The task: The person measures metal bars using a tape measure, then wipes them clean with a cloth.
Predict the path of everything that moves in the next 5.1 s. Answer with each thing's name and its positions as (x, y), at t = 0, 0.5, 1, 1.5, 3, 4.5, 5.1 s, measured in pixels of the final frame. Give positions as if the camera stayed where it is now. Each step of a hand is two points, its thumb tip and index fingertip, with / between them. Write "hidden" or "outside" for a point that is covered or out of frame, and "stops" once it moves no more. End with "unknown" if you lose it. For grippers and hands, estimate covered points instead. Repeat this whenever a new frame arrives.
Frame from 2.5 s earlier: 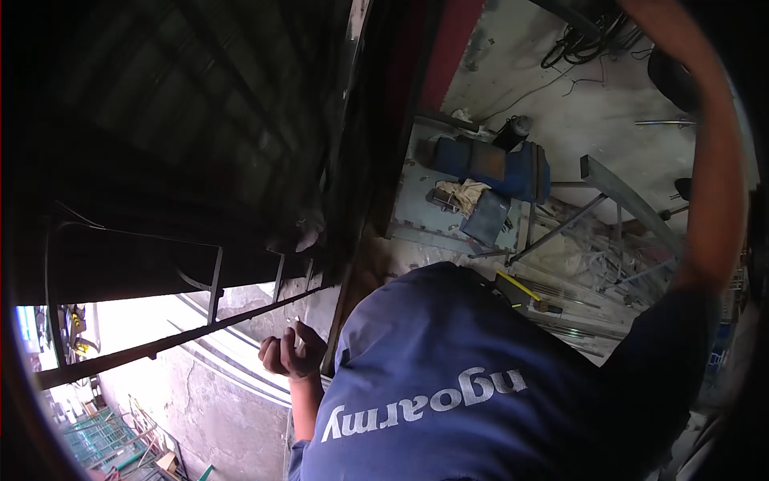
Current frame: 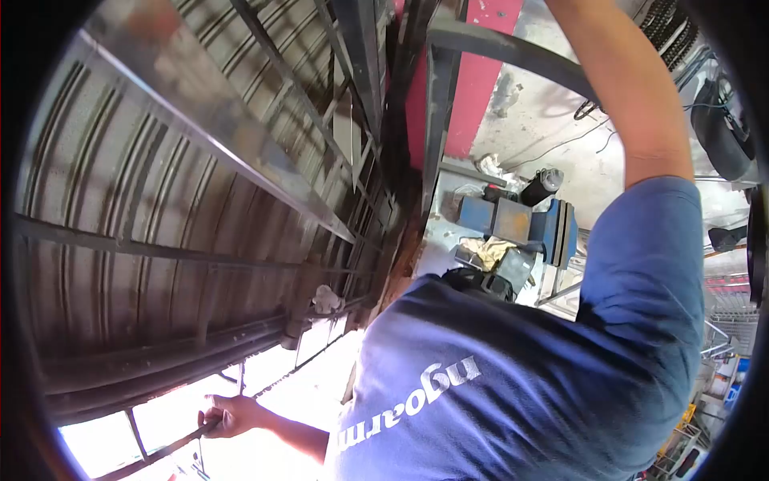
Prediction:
long rectangular steel tube: hidden hidden (413, 15) (412, 19) (435, 66) hidden hidden

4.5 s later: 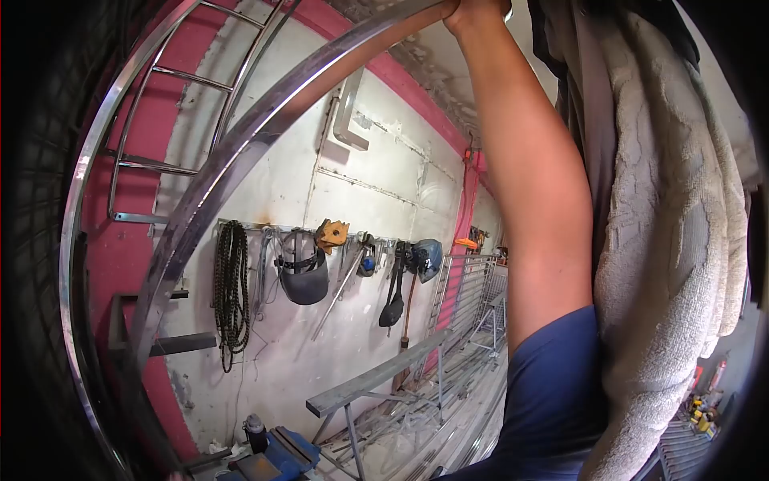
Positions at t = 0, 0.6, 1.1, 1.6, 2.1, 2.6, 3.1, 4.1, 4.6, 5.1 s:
long rectangular steel tube: hidden (265, 124) (220, 146) (211, 283) (272, 406) outside hidden hidden hidden hidden

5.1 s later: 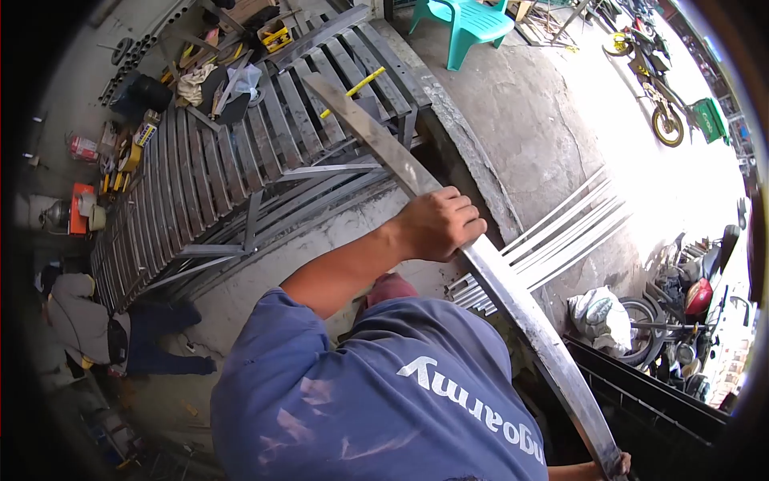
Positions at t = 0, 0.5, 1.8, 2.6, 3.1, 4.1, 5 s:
long rectangular steel tube: (499, 279) (401, 216) (353, 103) (366, 93) (326, 122) (313, 134) (347, 107)
left hand: (463, 236)/(476, 226) (331, 166)/(331, 159) (276, 126)/(280, 110) (258, 133)/(258, 123) (276, 122)/(273, 114) (280, 124)/(280, 116) (276, 125)/(272, 109)
right hand: outside/(619, 479) (634, 349)/(625, 343) (467, 64)/(459, 77) (447, 65)/(443, 76) (466, 77)/(461, 83) (553, 74)/(548, 78) (512, 77)/(509, 82)

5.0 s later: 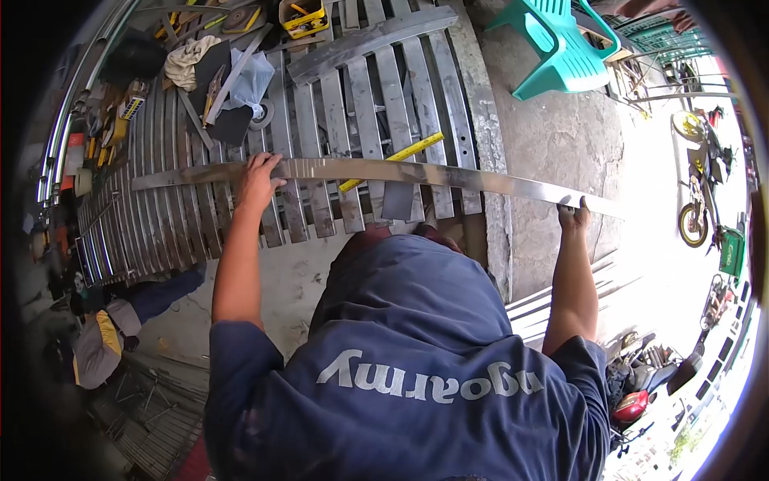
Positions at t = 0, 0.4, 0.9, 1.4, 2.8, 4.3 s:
long rectangular steel tube: (379, 171) (383, 170) (363, 169) (386, 170) (510, 324) hidden
left hand: (281, 183)/(279, 156) (292, 185)/(284, 153) (331, 212)/(326, 180) (396, 253)/(376, 230) (423, 313)/(430, 306) unknown
right hand: (583, 195)/(576, 192) (558, 203)/(551, 210) (538, 228)/(535, 226) (620, 206)/(605, 208) (660, 333)/(661, 319) unknown

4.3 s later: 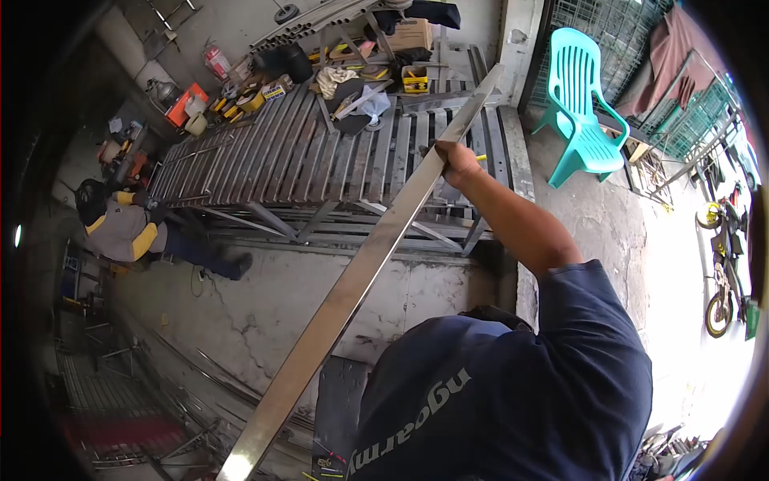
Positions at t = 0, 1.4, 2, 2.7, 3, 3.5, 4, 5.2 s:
long rectangular steel tube: hidden (351, 260) (398, 278) (391, 282) (393, 259) (394, 270) (324, 302) (399, 152)

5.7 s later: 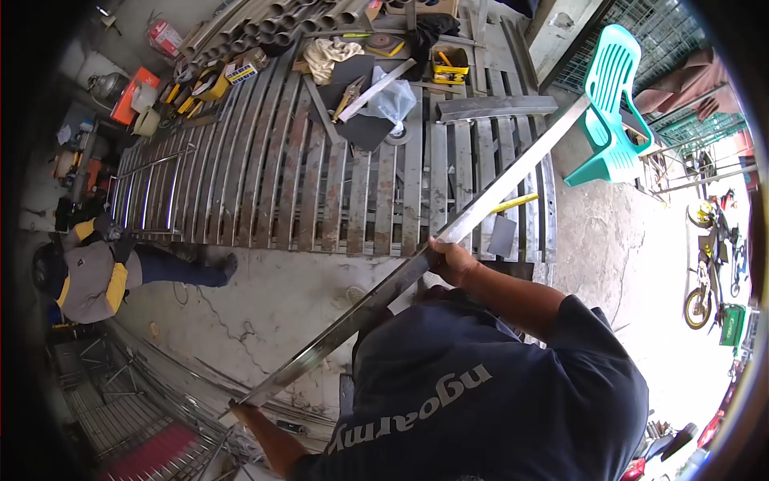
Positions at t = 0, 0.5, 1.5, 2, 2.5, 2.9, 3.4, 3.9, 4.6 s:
long rectangular steel tube: (423, 261) (360, 244) (388, 225) stops
cream cloth rag: (328, 57) (328, 57) (328, 57) (322, 47) (366, 112) (416, 197) (417, 196) (415, 187) (465, 165)
left hand: (227, 396)/(237, 394) (206, 323)/(213, 326) (369, 406)/(361, 417) (364, 411)/(357, 422) (321, 396)/(314, 392) (271, 362)/(265, 360) (300, 373)/(296, 369) (314, 374)/(305, 371) (304, 358)/(282, 349)
right hand: (431, 235)/(423, 242) (377, 223)/(387, 235) (329, 77)/(336, 68) (335, 33)/(339, 27) (383, 159)/(370, 126) (432, 233)/(424, 208) (431, 235)/(428, 207) (387, 182)/(390, 165) (473, 140)/(474, 137)

